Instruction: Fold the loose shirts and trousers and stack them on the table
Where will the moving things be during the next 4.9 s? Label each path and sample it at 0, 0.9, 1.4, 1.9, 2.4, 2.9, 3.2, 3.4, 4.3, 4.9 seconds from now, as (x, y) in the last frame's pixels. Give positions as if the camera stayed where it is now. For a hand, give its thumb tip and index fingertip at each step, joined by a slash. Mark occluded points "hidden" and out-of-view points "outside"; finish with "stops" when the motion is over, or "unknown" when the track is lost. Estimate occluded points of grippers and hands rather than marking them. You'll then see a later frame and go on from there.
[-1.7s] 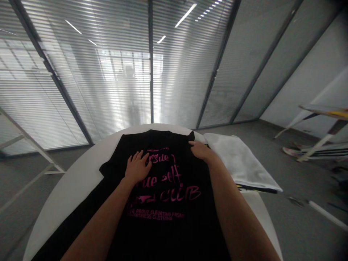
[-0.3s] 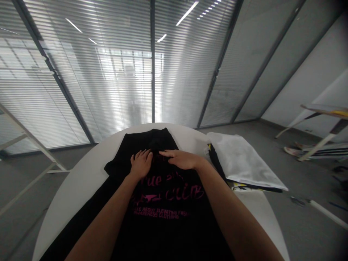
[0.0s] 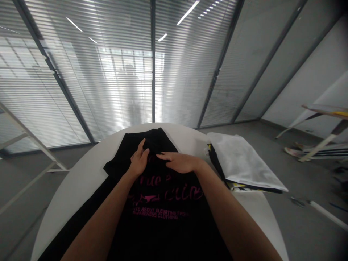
black T-shirt with pink lettering: (158, 194) (158, 194) (147, 194) (140, 195) (141, 195) (143, 191) (155, 182) (156, 181) (155, 189) (159, 207)
left hand: (147, 149)/(144, 139) (149, 154)/(151, 148) (138, 135)/(143, 127) (126, 142)/(123, 141) (126, 159)/(125, 158) (130, 156)/(128, 155) (142, 143)/(134, 139) (142, 148)/(133, 141) (109, 213)/(104, 198) outside/(120, 230)
right hand: (168, 164)/(152, 157) (168, 173)/(167, 172) (139, 160)/(139, 161) (136, 167)/(131, 167) (159, 164)/(161, 158) (163, 163)/(160, 155) (180, 147)/(180, 142) (178, 149)/(176, 144) (193, 197)/(188, 173) (221, 195)/(200, 174)

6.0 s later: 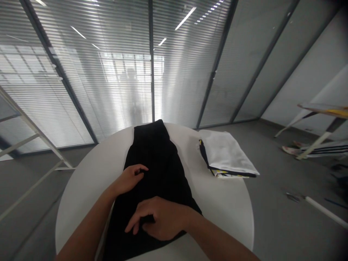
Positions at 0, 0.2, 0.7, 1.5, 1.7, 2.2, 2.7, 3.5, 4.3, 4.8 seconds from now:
left hand: (144, 174)/(148, 170) (138, 174)/(145, 168) (125, 177)/(135, 168) (131, 173)/(136, 166) (132, 164)/(135, 157) (127, 168)/(130, 162) (135, 174)/(137, 165) (131, 169)/(136, 162) (147, 173)/(148, 163) (145, 171)/(146, 163)
right hand: (150, 225)/(125, 232) (147, 231)/(122, 244) (139, 248)/(111, 251) (165, 215)/(164, 199) (157, 219)/(156, 205) (160, 236)/(157, 219) (172, 233)/(168, 228) (132, 244)/(127, 242) (183, 194)/(191, 198) (183, 177)/(189, 184)

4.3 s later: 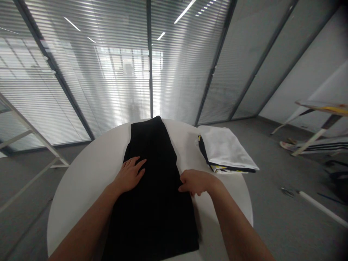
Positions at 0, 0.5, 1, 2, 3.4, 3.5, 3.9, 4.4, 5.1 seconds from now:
left hand: (144, 170)/(145, 160) (142, 167)/(143, 159) (129, 161)/(126, 153) (132, 164)/(132, 157) (132, 164)/(132, 164) (134, 158)/(132, 161) (139, 144)/(136, 147) (140, 144)/(139, 143) (140, 138)/(136, 135)
right hand: (182, 191)/(190, 194) (182, 173)/(187, 180) (176, 166)/(176, 159) (178, 163)/(179, 158) (179, 153)/(178, 155) (178, 152)/(178, 154) (174, 144)/(176, 140) (176, 145)/(176, 139) (178, 136)/(178, 137)

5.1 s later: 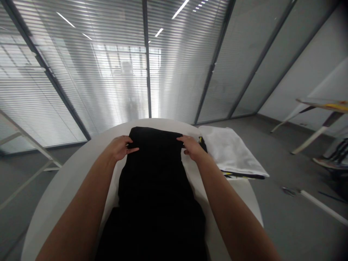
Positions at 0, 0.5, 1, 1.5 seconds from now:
left hand: (134, 142)/(130, 139) (133, 137)/(132, 138) (133, 140)/(130, 132) (135, 147)/(130, 145)
right hand: (177, 139)/(177, 139) (181, 137)/(181, 133) (183, 137)/(183, 130) unknown

